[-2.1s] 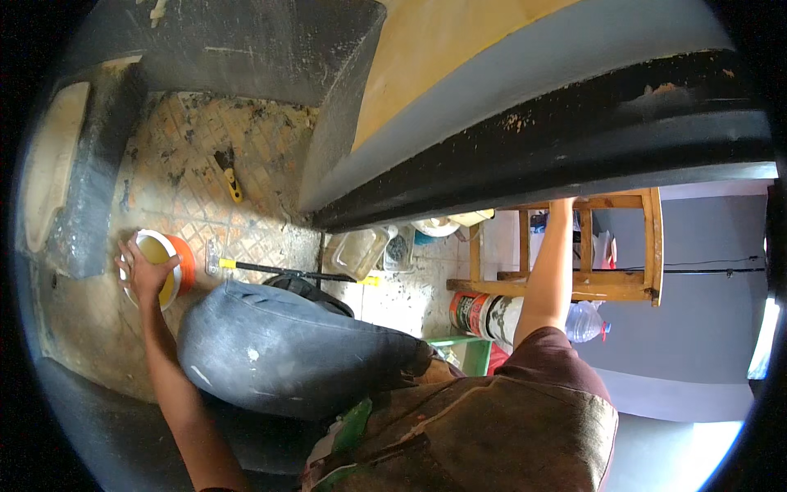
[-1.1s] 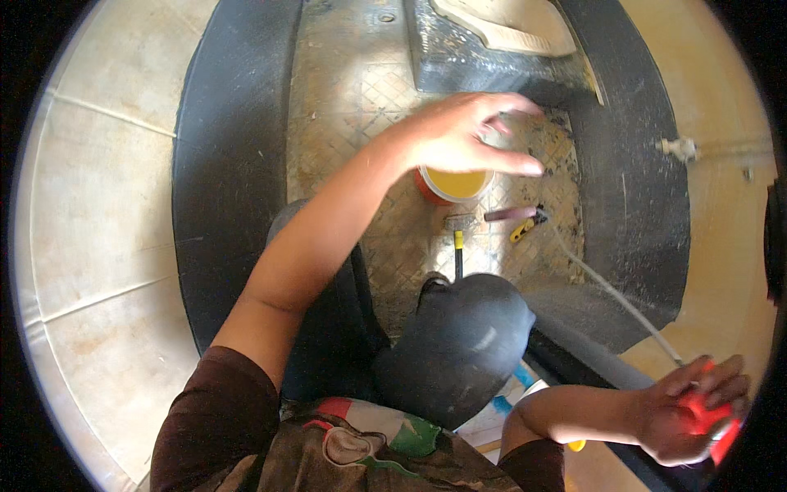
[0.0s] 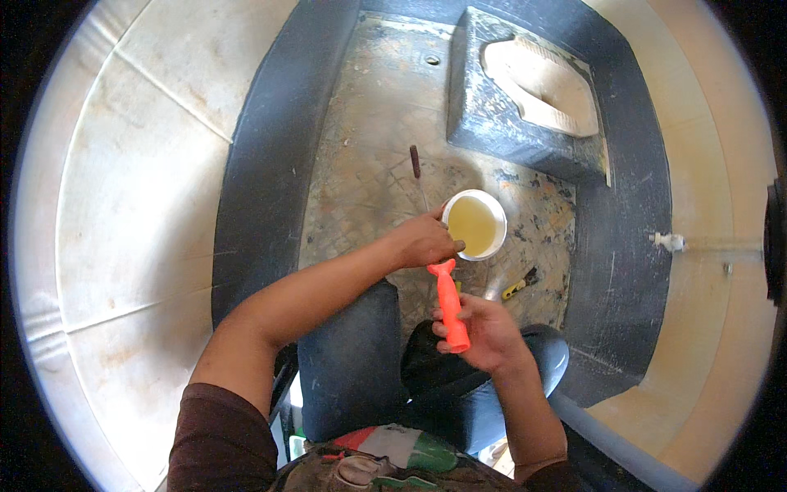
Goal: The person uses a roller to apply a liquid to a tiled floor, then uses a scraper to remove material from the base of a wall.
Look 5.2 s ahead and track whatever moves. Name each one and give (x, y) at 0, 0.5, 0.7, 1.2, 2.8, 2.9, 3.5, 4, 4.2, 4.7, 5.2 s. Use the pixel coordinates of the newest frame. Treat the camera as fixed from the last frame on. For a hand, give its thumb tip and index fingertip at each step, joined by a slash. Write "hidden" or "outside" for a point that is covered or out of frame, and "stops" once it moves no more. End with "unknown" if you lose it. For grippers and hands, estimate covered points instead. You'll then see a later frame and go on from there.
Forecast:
paint roller with red handle: (438, 252) (411, 258) (409, 196) (419, 207) (432, 380) (431, 377) (415, 112) (426, 328) (423, 313) (427, 125) (371, 213)
left hand: (445, 259)/(463, 245) (389, 215)/(388, 172) (385, 208)/(381, 167) (373, 191)/(366, 158) (348, 147)/(347, 130) (349, 146)/(348, 129) (353, 144)/(355, 126) (342, 146)/(343, 129) (342, 147)/(343, 130) (343, 146)/(345, 128) (332, 146)/(334, 129)
right hand: (458, 308)/(443, 294) (412, 343)/(432, 306) (400, 262)/(419, 230) (433, 281)/(444, 246) (450, 469)/(456, 436) (448, 467)/(454, 434) (406, 155)/(415, 148) (434, 426)/(445, 392) (428, 410)/(438, 373) (429, 171)/(432, 164) (377, 291)/(387, 256)

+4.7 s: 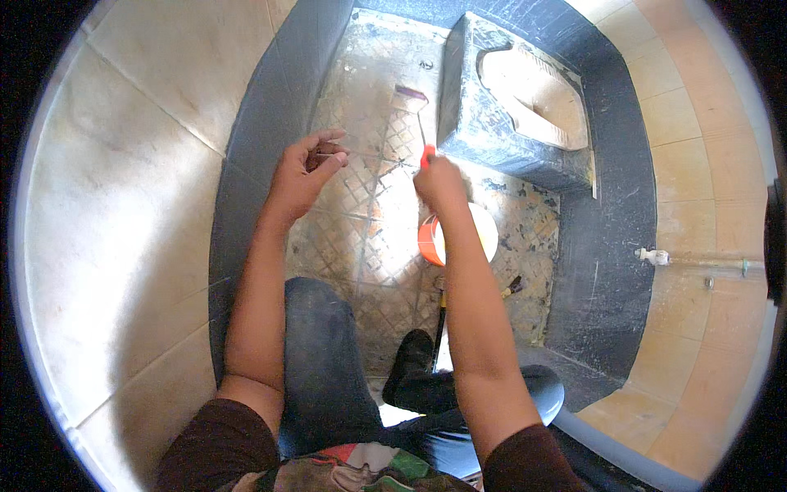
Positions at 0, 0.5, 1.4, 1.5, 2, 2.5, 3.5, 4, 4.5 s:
paint roller with red handle: (423, 135) (365, 230) (416, 212) (410, 198) (398, 178) (419, 213) (425, 124) (394, 121) (407, 185)
right hand: (424, 184)/(426, 175) (374, 312)/(382, 274) (407, 255)/(416, 233) (394, 240)/(403, 220) (401, 221)/(408, 207) (421, 268)/(428, 244) (420, 158)/(426, 161) (382, 167)/(391, 158) (403, 232)/(411, 225)

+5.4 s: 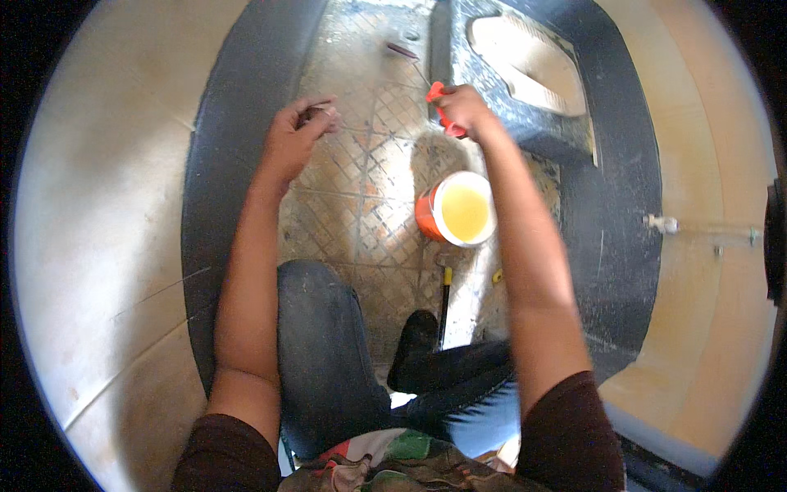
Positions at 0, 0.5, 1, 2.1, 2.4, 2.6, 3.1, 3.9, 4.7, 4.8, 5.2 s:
orange bucket with white rim: (459, 209) (459, 209) (472, 200) (500, 75) (504, 73) (509, 82) (517, 67) (500, 57) stops
paint roller with red handle: (432, 86) (565, 213) (589, 250) (564, 263) (553, 244) (551, 235) (497, 213) (506, 209) (387, 230) (381, 138) (424, 164)
left hand: (331, 113)/(335, 104) (453, 230)/(432, 220) (446, 215)/(437, 194) (477, 53)/(471, 55) (486, 55)/(475, 56) (499, 75)/(486, 65) (491, 80)/(469, 85) (449, 404)/(427, 394) (433, 408)/(419, 403) (430, 404)/(417, 400) (421, 402)/(409, 397)
right hand: (442, 106)/(440, 106) (586, 306)/(586, 279) (573, 339)/(577, 318) (536, 343)/(549, 325) (531, 294)/(543, 278) (532, 283)/(543, 268) (501, 288)/(511, 261) (561, 269)/(556, 255) (406, 319)/(409, 282) (381, 215)/(393, 177) (447, 238)/(451, 207)

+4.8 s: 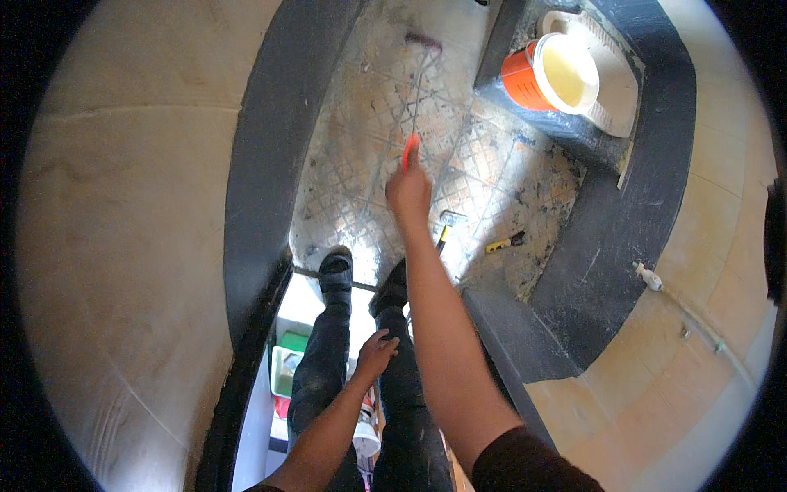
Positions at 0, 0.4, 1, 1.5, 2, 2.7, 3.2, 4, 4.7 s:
paint roller with red handle: (416, 108) (445, 151) (451, 80) (423, 29) (428, 202) (467, 238) (393, 308) (420, 160) (448, 94)
left hand: (396, 341)/(387, 333) (389, 336)/(382, 329) (391, 333)/(385, 328) (393, 332)/(385, 322) (394, 330)/(389, 324) (394, 328)/(388, 323) (389, 333)/(383, 328) (365, 315)/(368, 316) (373, 309)/(375, 310)
right hand: (398, 177)/(418, 145) (444, 221)/(457, 194) (443, 131)/(451, 125) (376, 62)/(396, 53) (419, 270)/(433, 243) (465, 294)/(478, 267) (379, 389)/(397, 365) (407, 229)/(426, 199) (438, 146)/(458, 123)

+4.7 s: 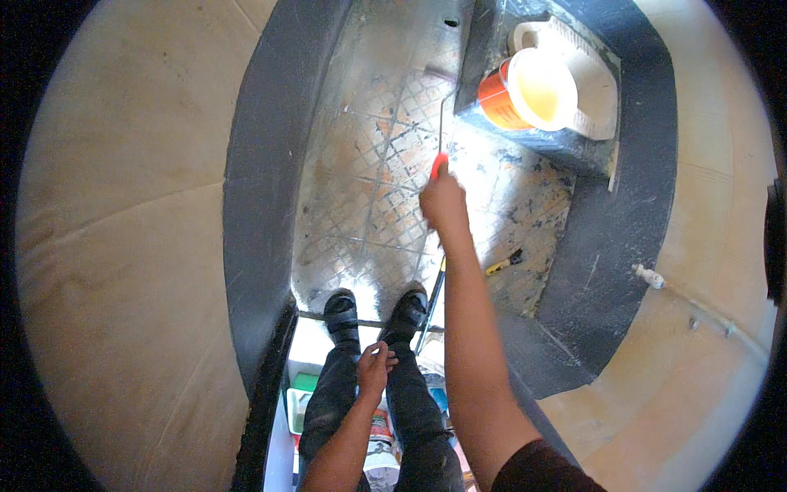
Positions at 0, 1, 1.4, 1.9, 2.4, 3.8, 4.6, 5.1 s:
paint roller with red handle: (441, 129) (453, 119) (456, 65) (445, 135) (431, 201) (451, 161) (427, 197) (444, 61)
right hand: (435, 183)/(453, 157) (445, 170)/(459, 154) (445, 102)/(451, 101) (438, 192)/(453, 167) (434, 258)/(443, 233) (461, 225)/(471, 203) (431, 273)/(441, 239) (441, 77)/(442, 85)

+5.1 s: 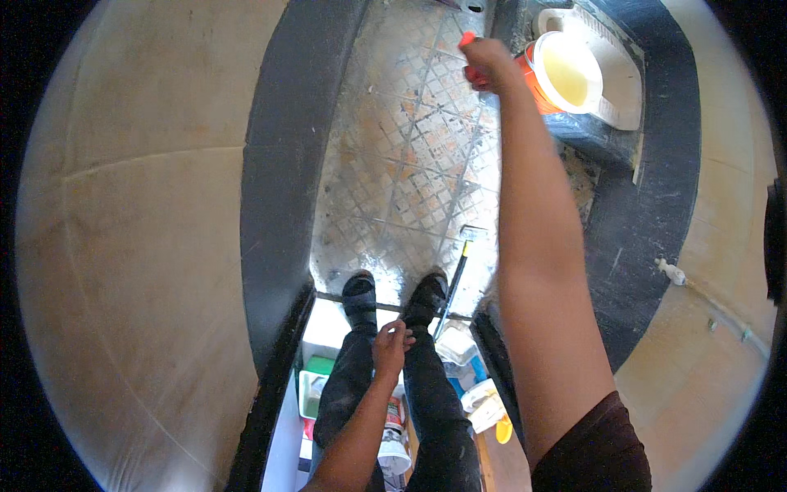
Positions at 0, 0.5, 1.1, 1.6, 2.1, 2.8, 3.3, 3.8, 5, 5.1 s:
paint roller with red handle: (465, 37) (439, 207) (485, 113) (501, 40) (451, 144) (428, 175) (488, 88) (411, 273) (403, 120) (395, 119)
long scraper with black and yellow handle: (454, 285) (454, 285) (454, 285) (454, 285) (454, 285) (454, 285) (454, 285) (454, 285) (501, 294) (505, 294)
left hand: (403, 323)/(404, 323) (411, 327)/(413, 325) (412, 322)/(414, 323) (413, 322)/(413, 322) (411, 324)/(412, 324) (400, 321)/(402, 321) (388, 319)/(393, 317) (403, 315)/(407, 322) (362, 147)/(360, 142) (357, 150)/(358, 143)
right hand: (462, 53)/(463, 61) (436, 286)/(451, 252) (494, 181)/(501, 162) (485, 73)/(493, 75) (447, 213)/(465, 180) (422, 240)/(438, 216) (490, 124)/(502, 120) (417, 352)/(419, 334) (464, 300)/(479, 290) (468, 299)/(485, 287)

